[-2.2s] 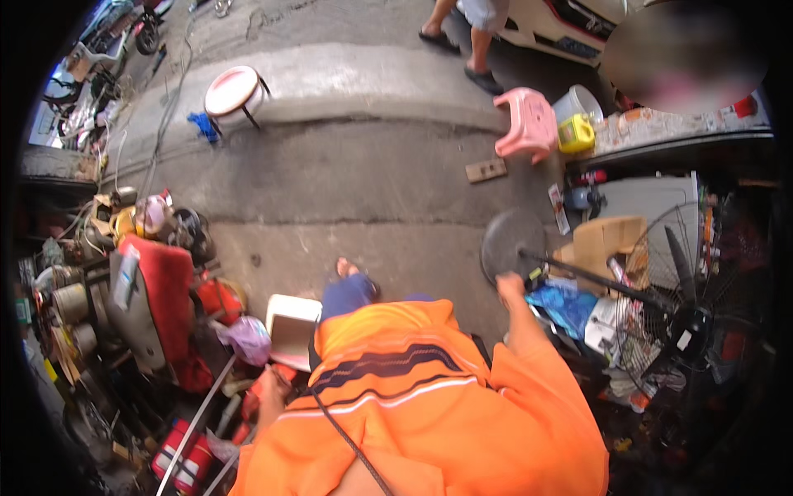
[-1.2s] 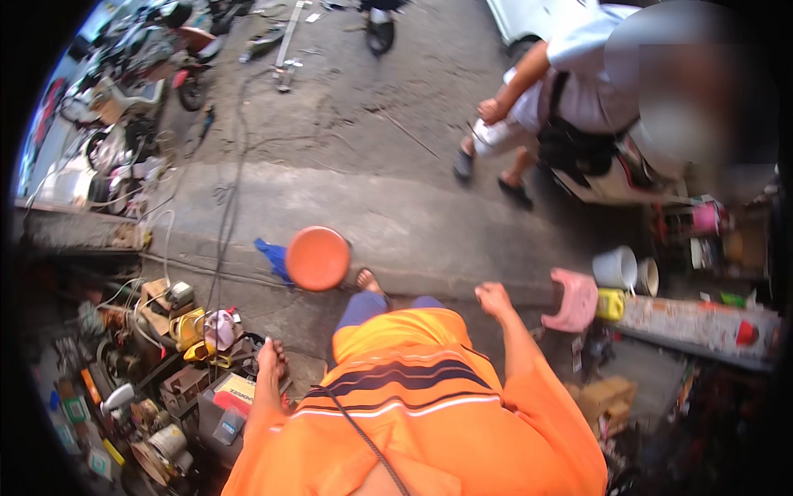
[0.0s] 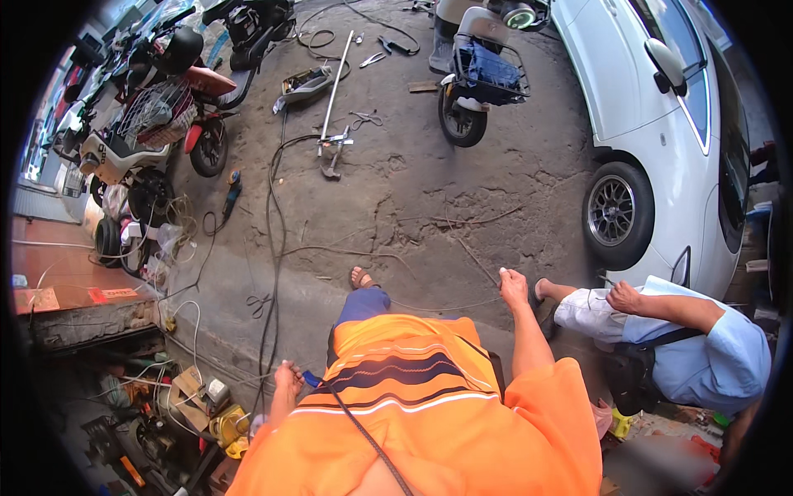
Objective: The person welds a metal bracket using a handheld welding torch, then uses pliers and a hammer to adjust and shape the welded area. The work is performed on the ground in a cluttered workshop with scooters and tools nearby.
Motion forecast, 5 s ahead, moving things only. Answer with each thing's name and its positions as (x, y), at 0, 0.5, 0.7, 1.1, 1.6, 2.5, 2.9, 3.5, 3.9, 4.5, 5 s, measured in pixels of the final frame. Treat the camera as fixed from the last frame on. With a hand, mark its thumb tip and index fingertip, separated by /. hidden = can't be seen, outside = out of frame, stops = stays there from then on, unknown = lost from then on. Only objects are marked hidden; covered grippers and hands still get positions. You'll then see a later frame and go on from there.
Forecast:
thin welding rod: (273, 374) (255, 297) (250, 260) (262, 141) (337, 60) (360, 34) (348, 32) (345, 33) (337, 22) (341, 7) (355, 6)
black welding electrode holder: (394, 46) (394, 46) (394, 46) (394, 46) (394, 46) (394, 46) (394, 46) (394, 46) (394, 41) (385, 20) (412, 10)
left hand: (280, 351)/(288, 354) (219, 213)/(226, 214) (245, 245)/(253, 248) (272, 128)/(280, 132) (351, 53)/(354, 63) (378, 29)/(383, 36) (364, 30)/(371, 33) (352, 32)/(356, 35) (343, 20)/(345, 20) (352, 5)/(354, 5) (367, 5)/(369, 4)
right hand: (501, 269)/(500, 280) (467, 208)/(467, 215) (445, 143)/(447, 147) (429, 66)/(433, 68) (408, 60)/(407, 49) (382, 20)/(385, 13) (377, 25)/(386, 19) (396, 56)/(408, 46) (396, 49)/(408, 43) (395, 22)/(387, 26) (419, 16)/(416, 18)

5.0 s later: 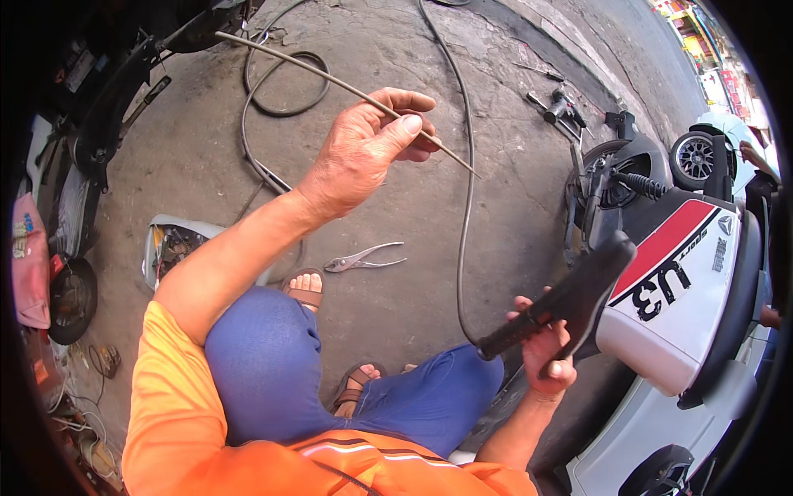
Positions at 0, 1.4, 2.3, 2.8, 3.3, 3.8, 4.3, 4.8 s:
thin welding rod: (356, 92) (397, 108) (354, 102) (476, 124) (460, 143) (393, 158) (380, 159) (381, 159)
black welding electrode holder: (564, 301) (467, 268) (465, 252) (509, 260) (491, 257) (431, 245) (420, 244) (421, 242)
long metal pipe with bracket: (302, 223) (302, 223) (312, 211) (317, 203) (311, 214) stops
left hand: (418, 121)/(432, 109) (455, 159)/(470, 144) (405, 121)/(421, 116) (292, 241)/(278, 230) (284, 257)/(273, 255) stops
right hand: (549, 366)/(543, 294) (469, 323)/(448, 284) (500, 297)/(446, 269) (489, 278)/(492, 268) (480, 277)/(489, 260) (430, 279)/(457, 237) (423, 280)/(445, 236) (425, 278)/(445, 235)

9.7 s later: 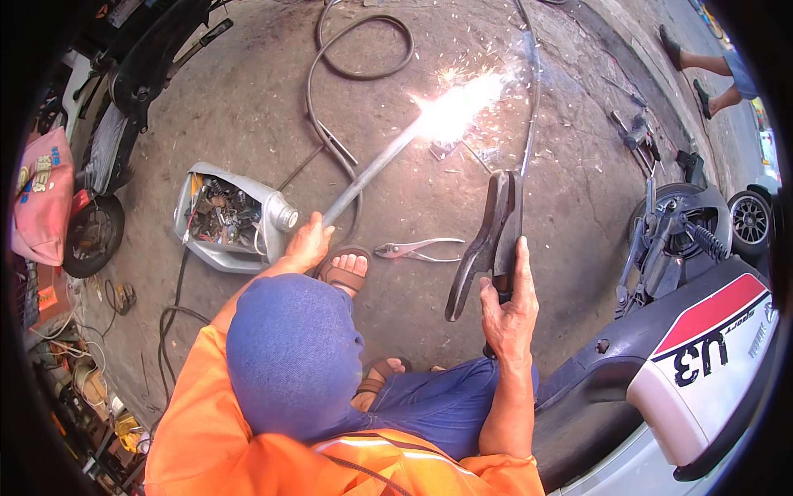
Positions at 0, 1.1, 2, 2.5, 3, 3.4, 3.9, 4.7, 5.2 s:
thin welding rod: (475, 154) (481, 157) (476, 149) (474, 150) (484, 148) (476, 149) (474, 147) (483, 150) (499, 144)
black welding electrode holder: (496, 243) (499, 243) (502, 242) (500, 242) (504, 240) (500, 240) (501, 241) (504, 244) (520, 243)
right hand: (490, 284)/(527, 241) (491, 282)/(529, 240) (491, 283)/(529, 243) (490, 282)/(528, 241) (491, 278)/(533, 240) (488, 282)/(527, 242) (490, 282)/(528, 241) (491, 281)/(533, 243) (508, 277)/(552, 245)

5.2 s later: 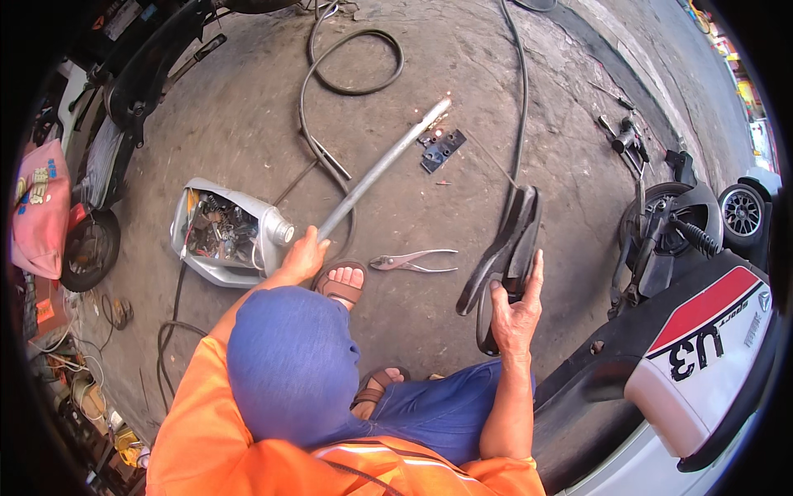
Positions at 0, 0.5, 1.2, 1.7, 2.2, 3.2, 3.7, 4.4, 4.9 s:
thin welding rod: (488, 156) (535, 185) (576, 216) (576, 213) (562, 171) (560, 170) (560, 170) (556, 162) (488, 174)
black welding electrode holder: (512, 252) (585, 258) (539, 256) (535, 262) (532, 228) (533, 237) (533, 237) (556, 281) (500, 295)
long metal pipe with bracket: (351, 198) (352, 201) (360, 198) (375, 234) (385, 237) (368, 220) (371, 223) (374, 216) (370, 217)
left hand: (326, 243)/(314, 238) (326, 246)/(315, 241) (323, 238)/(325, 252) (339, 248)/(348, 274) (345, 247)/(344, 273) (340, 236)/(331, 256) (345, 241)/(336, 255) (351, 237)/(336, 243) (350, 239)/(334, 241)
right hand: (502, 284)/(543, 252) (571, 280)/(605, 260) (528, 273)/(558, 250) (523, 293)/(543, 280) (527, 263)/(548, 243) (463, 270)/(470, 231) (522, 257)/(549, 233) (539, 298)/(549, 288) (481, 331)/(527, 297)

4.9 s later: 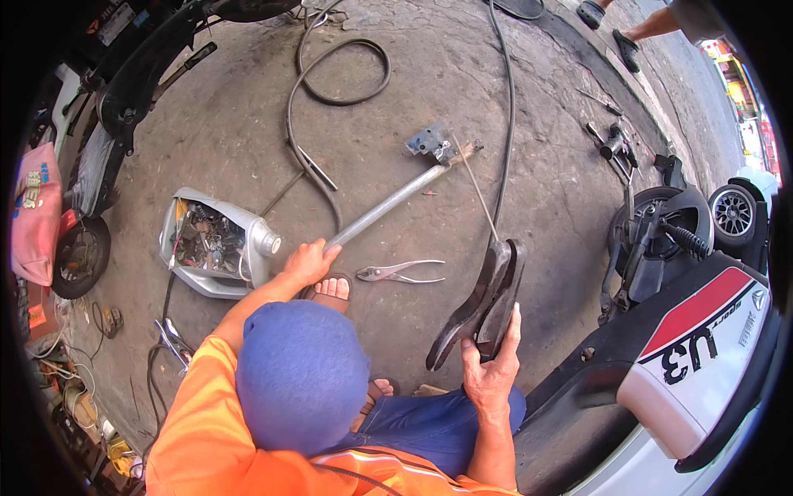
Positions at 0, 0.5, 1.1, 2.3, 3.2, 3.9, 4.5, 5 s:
thin welding rod: (475, 184) (465, 195) (462, 191) (474, 190) (479, 208) (471, 190) (485, 209) (476, 192)
black welding electrode holder: (488, 305) (482, 297) (480, 291) (488, 291) stops
right hand: (470, 341)/(515, 306) (466, 336)/(506, 301) (464, 329)/(507, 293) stops

